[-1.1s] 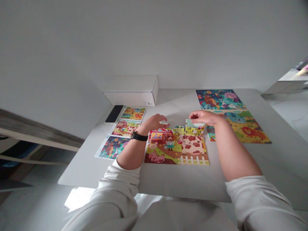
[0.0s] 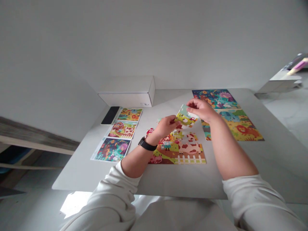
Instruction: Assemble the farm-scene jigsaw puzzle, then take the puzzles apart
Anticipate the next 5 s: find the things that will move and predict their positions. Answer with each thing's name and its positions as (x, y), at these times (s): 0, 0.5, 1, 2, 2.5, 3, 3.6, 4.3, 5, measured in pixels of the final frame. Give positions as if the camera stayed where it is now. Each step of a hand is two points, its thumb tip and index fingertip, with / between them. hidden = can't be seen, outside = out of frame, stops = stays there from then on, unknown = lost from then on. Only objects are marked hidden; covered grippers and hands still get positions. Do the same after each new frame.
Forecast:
left hand: (179, 123)/(177, 125) (175, 123)/(172, 127) (165, 123)/(161, 126) (172, 121)/(168, 125) (167, 124)/(162, 128) (166, 118)/(163, 119) (166, 122)/(168, 117) (175, 125)/(174, 122) (168, 122)/(168, 121)
right hand: (185, 110)/(186, 108) (183, 112)/(185, 111) (180, 118)/(181, 116) (180, 125)/(177, 122) (181, 124)/(178, 120) (180, 118)/(181, 112) (176, 135)/(178, 129) (181, 117)/(180, 115) (177, 117)/(179, 117)

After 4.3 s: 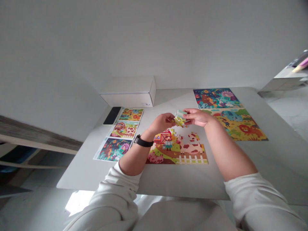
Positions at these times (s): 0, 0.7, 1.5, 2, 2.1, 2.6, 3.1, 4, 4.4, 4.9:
left hand: (177, 125)/(175, 121) (170, 122)/(170, 120) (152, 134)/(151, 127) (151, 134)/(151, 127) (151, 131)/(150, 125) (157, 130)/(156, 127) (162, 137)/(165, 127) (157, 130)/(156, 122) (167, 120)/(164, 116) (164, 117)/(165, 113)
right hand: (182, 117)/(182, 115) (179, 117)/(181, 117) (172, 133)/(170, 128) (172, 135)/(171, 129) (171, 134)/(170, 128) (167, 132)/(167, 131) (167, 129)/(167, 129) (173, 139)/(170, 131) (175, 132)/(172, 126) (190, 120)/(190, 116)

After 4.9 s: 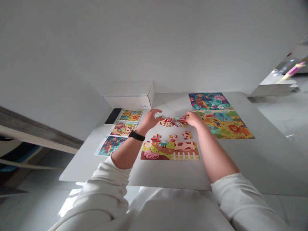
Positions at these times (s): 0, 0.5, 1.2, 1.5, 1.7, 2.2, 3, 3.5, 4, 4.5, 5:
farm-scene jigsaw puzzle: (171, 148) (167, 151) (151, 170) stops
left hand: (161, 118)/(162, 114) (146, 153)/(147, 144) (146, 149)/(148, 139) (148, 147)/(148, 138) (146, 146)/(144, 138) (147, 158)/(148, 150) (145, 164)/(146, 158) (145, 168)/(148, 161) (144, 171)/(147, 164) (149, 132)/(147, 127) (153, 120)/(152, 117)
right hand: (184, 120)/(185, 117) (161, 139)/(161, 134) (159, 136)/(157, 134) (157, 142)/(157, 142) (155, 144)/(154, 142) (158, 135)/(154, 133) (160, 147)/(155, 146) (160, 152)/(156, 148) (159, 147)/(156, 145) (167, 122)/(168, 119) (174, 118)/(172, 114)

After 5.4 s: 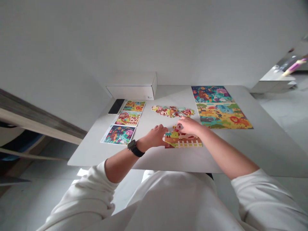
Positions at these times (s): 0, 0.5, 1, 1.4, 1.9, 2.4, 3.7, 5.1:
left hand: (168, 145)/(168, 133) (166, 138)/(168, 131) (166, 134)/(164, 132) (166, 133)/(164, 132) (162, 129)/(162, 128) (161, 130)/(159, 130) (161, 140)/(162, 129) (163, 107)/(161, 101)
right hand: (181, 132)/(179, 128) (180, 127)/(177, 121) (181, 123)/(179, 123) (181, 119)/(181, 119) (179, 122)/(179, 123) unknown

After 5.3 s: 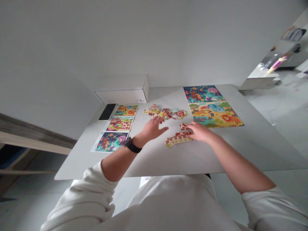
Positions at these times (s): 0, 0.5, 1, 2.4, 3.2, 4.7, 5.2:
farm-scene jigsaw puzzle: (180, 137) (182, 140) (184, 139) (183, 129) hidden hidden hidden
pile of loose farm puzzle pieces: (166, 113) (166, 113) (166, 113) (168, 114) (167, 115) (167, 115) (167, 102)
left hand: (166, 127)/(164, 122) (165, 144)/(167, 137) (180, 142)/(182, 133) (156, 108)/(156, 104) (164, 114)/(163, 107) (166, 120)/(168, 108) (165, 107)/(166, 98)
right hand: (188, 136)/(184, 130) (191, 140)/(188, 137) (191, 141)/(187, 137) (183, 129)/(184, 128) (173, 120)/(171, 112) (169, 121)/(167, 111) (169, 107)/(168, 100)

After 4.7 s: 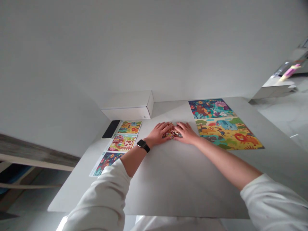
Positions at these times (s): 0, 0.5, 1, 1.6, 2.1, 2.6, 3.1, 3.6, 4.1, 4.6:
pile of loose farm puzzle pieces: (172, 132) (172, 117) (172, 109) stops
yellow safari jigsaw puzzle: (228, 133) (228, 133) (228, 133) (221, 133) (204, 142) (173, 151) (174, 151) (173, 153) (174, 156) (175, 156)
safari puzzle section with treetop and sky: hidden hidden hidden hidden hidden hidden hidden (152, 137) (158, 132) (166, 136)
left hand: (171, 138)/(173, 125) (170, 123)/(171, 113) (169, 113)/(170, 106) (184, 131)/(186, 124) (185, 152)/(188, 147) (155, 141)/(157, 138) (161, 132)/(157, 131) (157, 136)/(155, 134) (160, 130)/(161, 129) (168, 139)/(169, 132)
right hand: (174, 138)/(173, 127) (175, 122)/(174, 114) (174, 114)/(173, 107) (226, 124)/(227, 119) (214, 144)/(214, 139) (185, 135)/(184, 131) (183, 132)/(184, 131) (180, 137)/(180, 132) (183, 137)/(182, 134) (182, 131)/(181, 128)

